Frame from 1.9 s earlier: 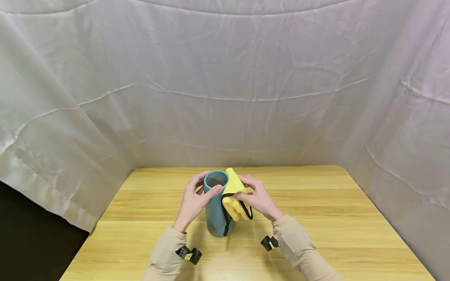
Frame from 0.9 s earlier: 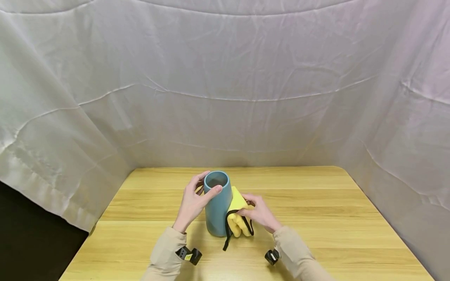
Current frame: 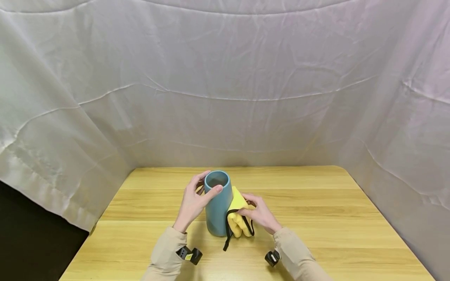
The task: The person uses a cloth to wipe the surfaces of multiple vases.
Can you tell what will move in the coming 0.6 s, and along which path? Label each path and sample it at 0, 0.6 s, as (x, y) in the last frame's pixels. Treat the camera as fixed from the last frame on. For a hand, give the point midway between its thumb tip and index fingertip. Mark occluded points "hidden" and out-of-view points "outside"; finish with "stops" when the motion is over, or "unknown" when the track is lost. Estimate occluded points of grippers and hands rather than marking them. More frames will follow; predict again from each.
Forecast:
yellow cloth with black trim: (239, 214) (236, 200)
right hand: (236, 203) (232, 187)

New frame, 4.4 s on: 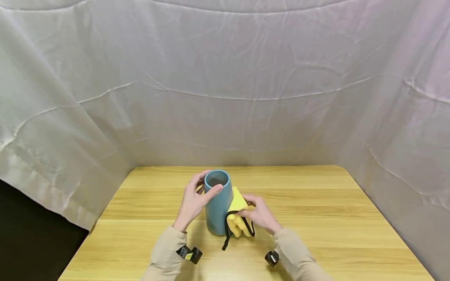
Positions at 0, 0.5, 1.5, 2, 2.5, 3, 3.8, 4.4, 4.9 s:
yellow cloth with black trim: (239, 214) (239, 214) (240, 214) (241, 215) (241, 215) (241, 214) (239, 204) (238, 197) (240, 203)
right hand: (235, 205) (235, 205) (237, 204) (237, 204) (237, 204) (237, 204) (236, 192) (234, 184) (236, 193)

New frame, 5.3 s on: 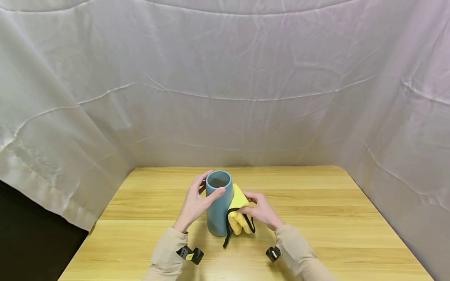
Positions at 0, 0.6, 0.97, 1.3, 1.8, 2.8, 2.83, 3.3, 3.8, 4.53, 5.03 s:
yellow cloth with black trim: (240, 212) (240, 214) (240, 214) (239, 206) (238, 198) (239, 212) (240, 213) (241, 214) (240, 213) (239, 198) (239, 200)
right hand: (236, 203) (237, 205) (237, 203) (236, 193) (234, 185) (236, 204) (236, 204) (237, 205) (237, 204) (234, 185) (234, 190)

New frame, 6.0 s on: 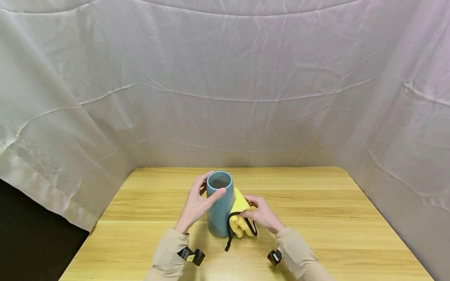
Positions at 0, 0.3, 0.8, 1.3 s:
yellow cloth with black trim: (241, 215) (241, 215) (239, 202) hidden
right hand: (238, 206) (237, 205) (236, 190) unknown

